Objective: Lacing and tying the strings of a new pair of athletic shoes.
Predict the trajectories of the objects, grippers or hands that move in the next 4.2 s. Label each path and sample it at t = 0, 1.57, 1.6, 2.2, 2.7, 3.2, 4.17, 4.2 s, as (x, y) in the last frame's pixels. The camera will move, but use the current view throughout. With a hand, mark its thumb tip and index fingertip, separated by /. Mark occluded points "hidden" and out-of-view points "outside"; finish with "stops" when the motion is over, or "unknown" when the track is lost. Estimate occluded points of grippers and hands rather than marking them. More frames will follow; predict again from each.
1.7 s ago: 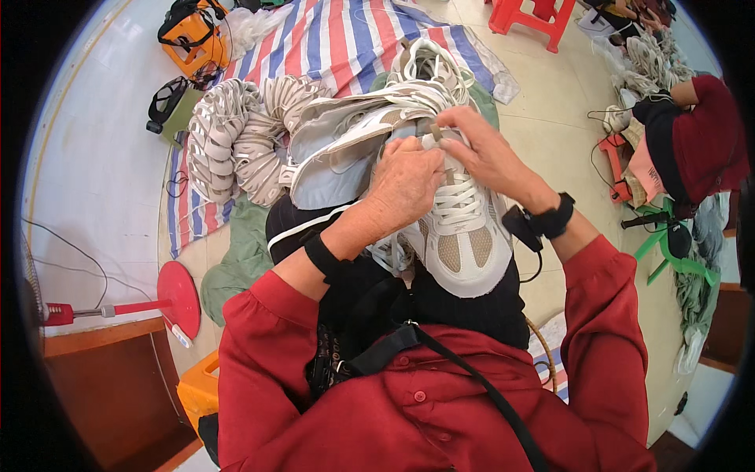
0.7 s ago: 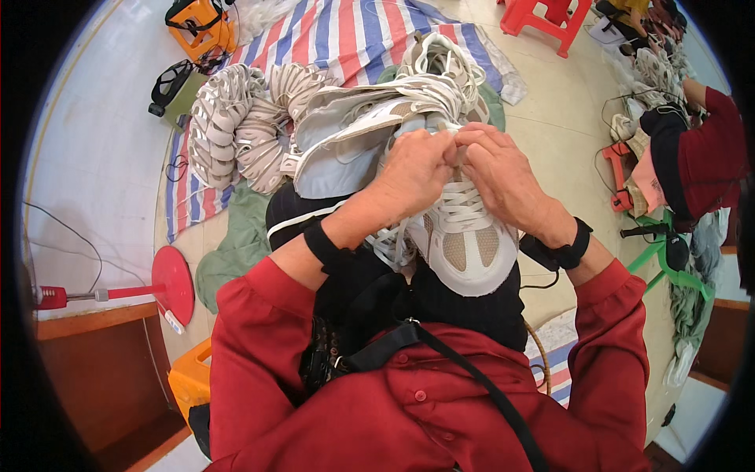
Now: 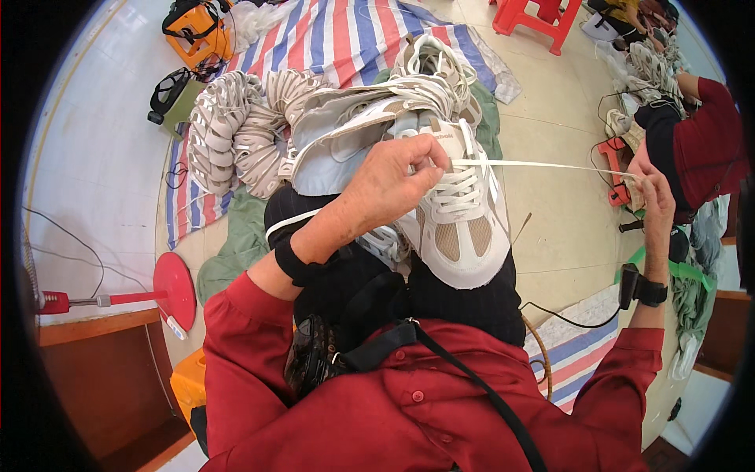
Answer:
left hand: (432, 174)/(438, 169) (430, 170)/(430, 161) (430, 169)/(430, 162) (434, 164)/(430, 161) (431, 163)/(433, 160) (394, 182)/(394, 164) (332, 201)/(335, 215) (330, 200)/(332, 213)
right hand: (646, 181)/(642, 184) (493, 178)/(496, 178) (495, 178)/(498, 179) (472, 214)/(485, 212) (506, 158)/(522, 174) (516, 168)/(514, 159) (551, 167)/(551, 169) (550, 167)/(551, 169)

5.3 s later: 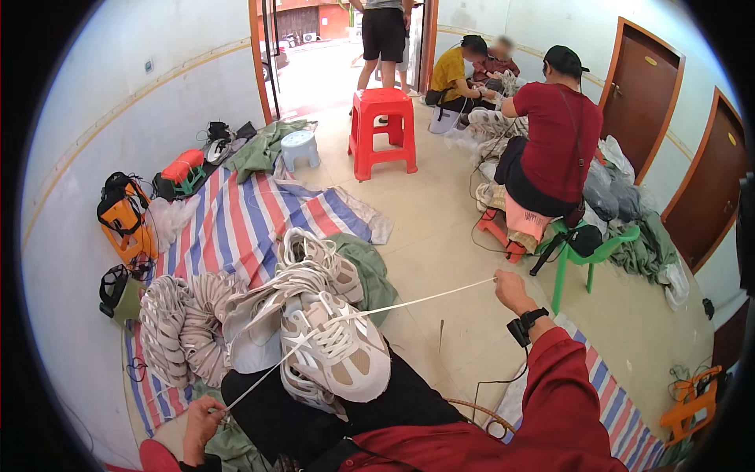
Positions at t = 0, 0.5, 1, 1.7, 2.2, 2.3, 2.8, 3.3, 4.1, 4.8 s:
white and beige sneaker upper: (337, 349) (337, 343) (335, 343) (336, 344) (335, 339) (337, 341) (335, 342) (344, 338) (349, 349) (353, 351)
left hand: (223, 416)/(223, 413) (223, 410)/(220, 405) (216, 401)/(211, 398) (198, 416)/(197, 408) (199, 411)/(199, 412) (198, 412)/(198, 412) (187, 406)/(187, 406) (259, 346)/(261, 339) (303, 335)/(303, 332) (306, 336)/(307, 332)
right hand: (499, 281)/(497, 281) (511, 278)/(510, 278) (525, 289)/(525, 289) (364, 303)/(361, 303) (349, 309)/(346, 310) (351, 310)/(348, 310) (350, 311)/(347, 311) (361, 298)/(358, 300) (353, 310)/(349, 307) (347, 314)/(349, 315)

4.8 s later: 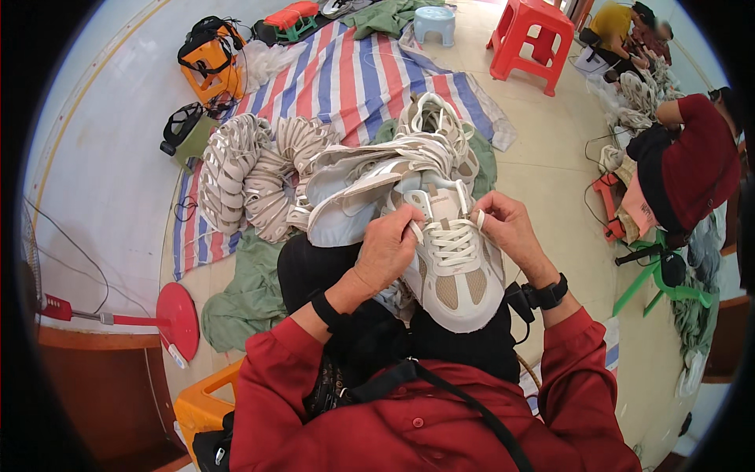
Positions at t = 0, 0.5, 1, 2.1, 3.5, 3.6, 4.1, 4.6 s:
white shoelace: (452, 240) (448, 240) (455, 238) (445, 247) (469, 257) (451, 236) (454, 235) (450, 229)
left hand: (415, 223)/(418, 218) (418, 227)/(427, 218) (413, 197)/(431, 184) (421, 235)/(413, 228) (460, 224)/(468, 206) (393, 172)/(396, 157) (403, 245)/(401, 235) (373, 221)/(371, 223)
right hand: (473, 215)/(476, 218) (468, 221)/(467, 218) (471, 189)/(465, 178) (459, 219)/(459, 215) (423, 197)/(411, 183) (473, 182)/(470, 181) (500, 237)/(496, 228) (504, 205)/(502, 199)

